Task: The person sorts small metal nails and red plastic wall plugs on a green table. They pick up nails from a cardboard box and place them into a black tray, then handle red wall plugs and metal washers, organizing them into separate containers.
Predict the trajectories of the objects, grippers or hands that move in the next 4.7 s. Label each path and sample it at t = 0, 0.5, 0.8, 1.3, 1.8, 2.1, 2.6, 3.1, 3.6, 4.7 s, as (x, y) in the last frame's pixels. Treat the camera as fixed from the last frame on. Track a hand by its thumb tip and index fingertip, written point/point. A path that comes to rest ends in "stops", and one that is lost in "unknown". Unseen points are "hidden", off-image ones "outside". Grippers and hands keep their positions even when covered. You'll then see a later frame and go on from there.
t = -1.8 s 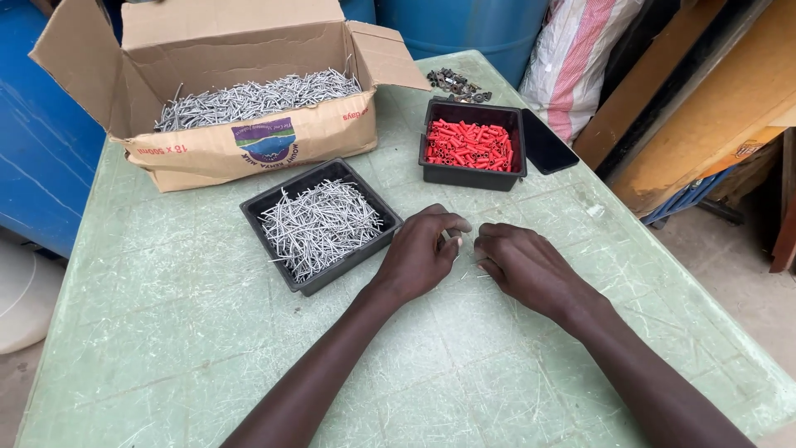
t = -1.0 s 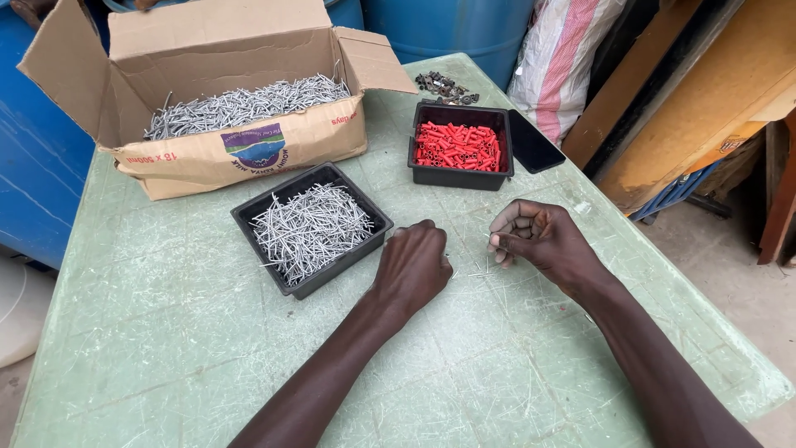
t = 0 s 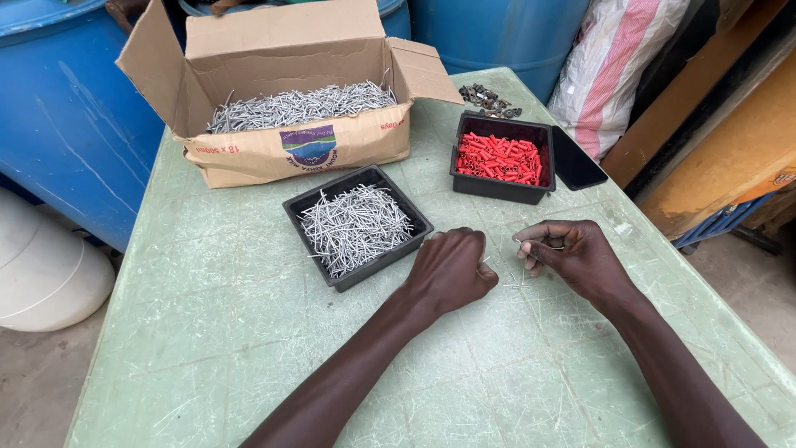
left hand: (476, 269)/(471, 269) (339, 203)/(357, 192) (440, 263)/(451, 256) (482, 283)/(485, 284) (500, 278)/(506, 271) (498, 309)/(498, 319) (475, 276)/(472, 282) (350, 218)/(365, 199) (478, 284)/(489, 276) (439, 320)/(448, 318)
right hand: (524, 251)/(514, 240) (398, 187)/(377, 182) (524, 260)/(512, 260) (524, 292)/(532, 298) (540, 276)/(531, 272) (535, 280)/(528, 280) (523, 264)/(521, 265) (437, 201)/(421, 198) (520, 282)/(523, 290) (477, 269)/(477, 269)

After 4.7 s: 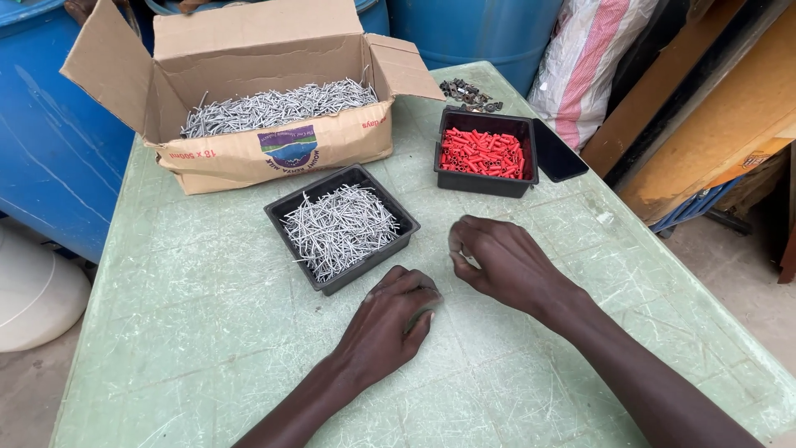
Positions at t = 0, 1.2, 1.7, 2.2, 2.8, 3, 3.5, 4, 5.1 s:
black tray of nails: (341, 229) (341, 229) (341, 229) (341, 229) (341, 229) (341, 229) (347, 224) (295, 249) (288, 259)
black tray of red wall plugs: (485, 153) (485, 153) (485, 153) (485, 153) (485, 153) (486, 154) (454, 206) (406, 226) (406, 226)
small yellowish screwdriver: hidden hidden hidden hidden hidden hidden (532, 169) hidden (525, 190)
left hand: (429, 312)/(438, 310) (429, 315)/(442, 309) (428, 314)/(442, 309) (427, 316)/(435, 308) (425, 312)/(436, 311) (425, 312)/(437, 312) (358, 291)/(362, 271) (271, 309)/(288, 291) (525, 322)/(536, 317)
right hand: (465, 259)/(465, 259) (616, 333)/(610, 337) (590, 331)/(594, 336) (352, 214)/(355, 202) (539, 156)/(559, 139) (526, 173)/(542, 149) (506, 204)/(500, 178) (475, 176)/(474, 160) (538, 206)/(541, 202)

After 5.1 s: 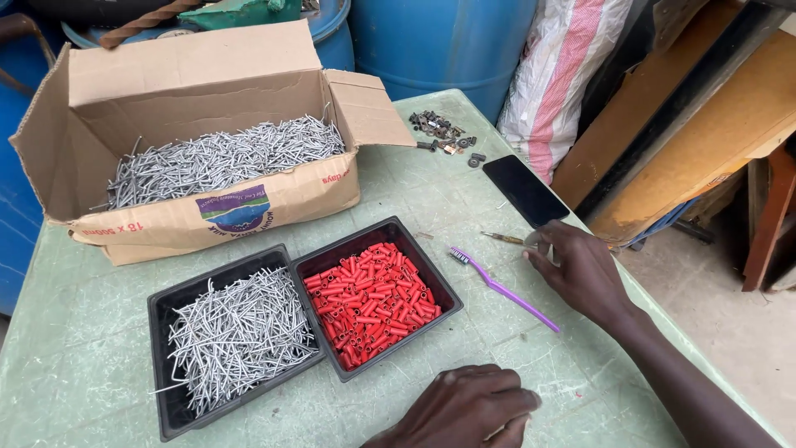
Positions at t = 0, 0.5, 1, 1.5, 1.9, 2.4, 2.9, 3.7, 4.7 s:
small yellowish screwdriver: (509, 240) (539, 246) (491, 271) stops
left hand: (520, 413)/(531, 406) (517, 379)/(513, 382) (512, 377)/(514, 378) (514, 379)/(518, 379) (513, 379)/(518, 376) (511, 379)/(508, 384) (509, 380)/(510, 384) (522, 371)/(510, 376) (507, 373)/(500, 377)
right hand: (523, 257)/(526, 251) (546, 252)/(552, 257) (448, 244)/(452, 246) (431, 234)/(433, 234) (419, 236)/(425, 245) (419, 227)/(426, 230) (418, 214)/(428, 214) (409, 150)/(409, 106) (408, 142)/(433, 142)

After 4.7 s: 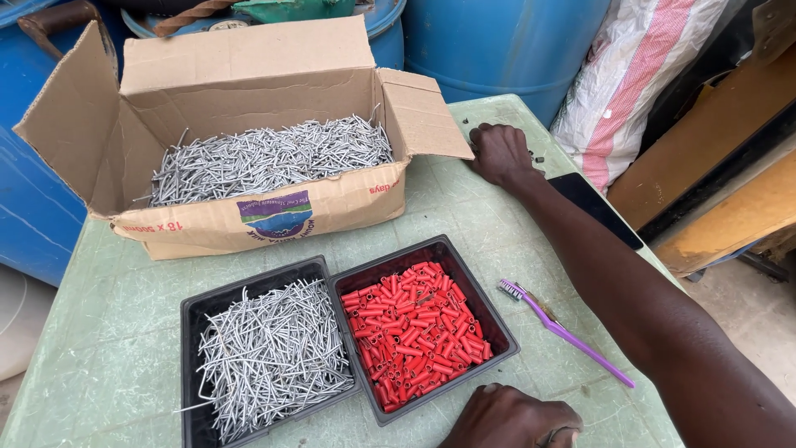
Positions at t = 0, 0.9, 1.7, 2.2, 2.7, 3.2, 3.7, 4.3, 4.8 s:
large handful of metal washers and clips: (498, 147) (517, 126) (433, 315) (435, 307) stops
small bunch of dark metal clips: (542, 179) (542, 179) (542, 179) (542, 179) (544, 176) (526, 154) (527, 157) (472, 223) hidden
left hand: (568, 439)/(556, 437) (562, 428)/(561, 434) (577, 429)/(584, 432) (574, 431)/(577, 436) (575, 430)/(586, 439) (573, 432)/(579, 438) (571, 427)/(576, 433) (572, 426)/(574, 432) (578, 424)/(583, 433)
right hand: (455, 150)/(482, 152) (508, 102)/(519, 117) (403, 309)/(416, 316) (403, 300)/(411, 298) (542, 188)/(549, 148) (525, 178)/(514, 157) (525, 170)/(515, 168) (461, 244)/(448, 242) (527, 178)/(521, 139)

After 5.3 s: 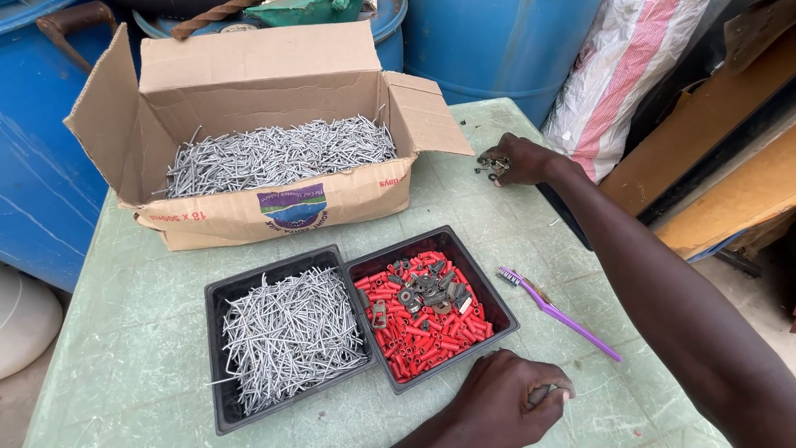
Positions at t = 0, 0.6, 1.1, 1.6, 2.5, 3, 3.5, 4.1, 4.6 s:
bunch of small washers and screws: (495, 164) (495, 164) (501, 162) (542, 242) (543, 269) (541, 270) (540, 270) (538, 282) (531, 233)
left hand: (559, 395)/(566, 399) (557, 395)/(566, 402) (556, 398)/(565, 402) (556, 398)/(563, 403) (562, 400)/(569, 407) (557, 400)/(566, 408) (553, 404)/(565, 410) (555, 399)/(558, 416) (558, 407)/(568, 411)
right hand: (498, 183)/(481, 156) (503, 172)/(488, 171) (490, 168)/(487, 159) (515, 250)/(505, 249) (503, 273)/(503, 276) (511, 258)/(507, 255) (511, 256)/(501, 249) (518, 292)/(495, 265) (506, 193)/(504, 179)

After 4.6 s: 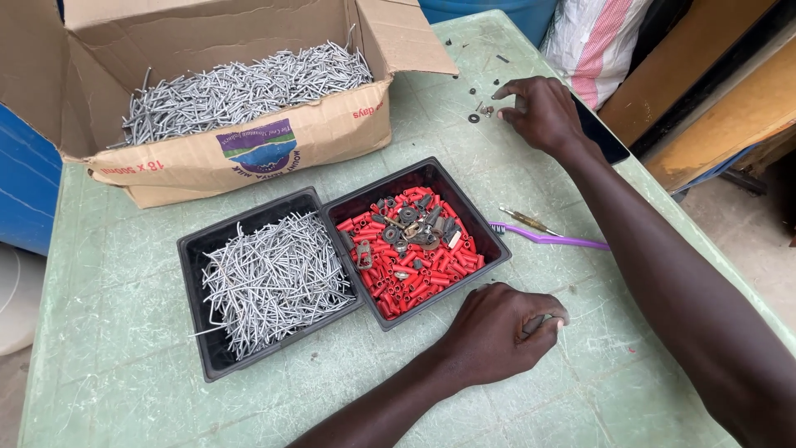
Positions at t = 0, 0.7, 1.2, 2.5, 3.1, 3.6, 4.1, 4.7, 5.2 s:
bunch of small washers and screws: (520, 145) (513, 94) (503, 105) (490, 37) hidden hidden (482, 65) (494, 64) (486, 83)
left hand: (550, 325)/(561, 328) (549, 321)/(560, 326) (551, 321)/(562, 324) (551, 323)/(549, 331) (553, 321)/(548, 330) (549, 316)/(539, 329) (544, 316)/(533, 330) (544, 318)/(551, 327) (549, 319)/(551, 324)
right hand: (498, 115)/(495, 99) (487, 96)/(487, 99) (484, 115)/(500, 116) (497, 14)/(487, 17) (464, 34)/(468, 40) (449, 65)/(452, 65) (457, 40)/(478, 60) (478, 39)/(483, 65) (469, 98)/(471, 101)

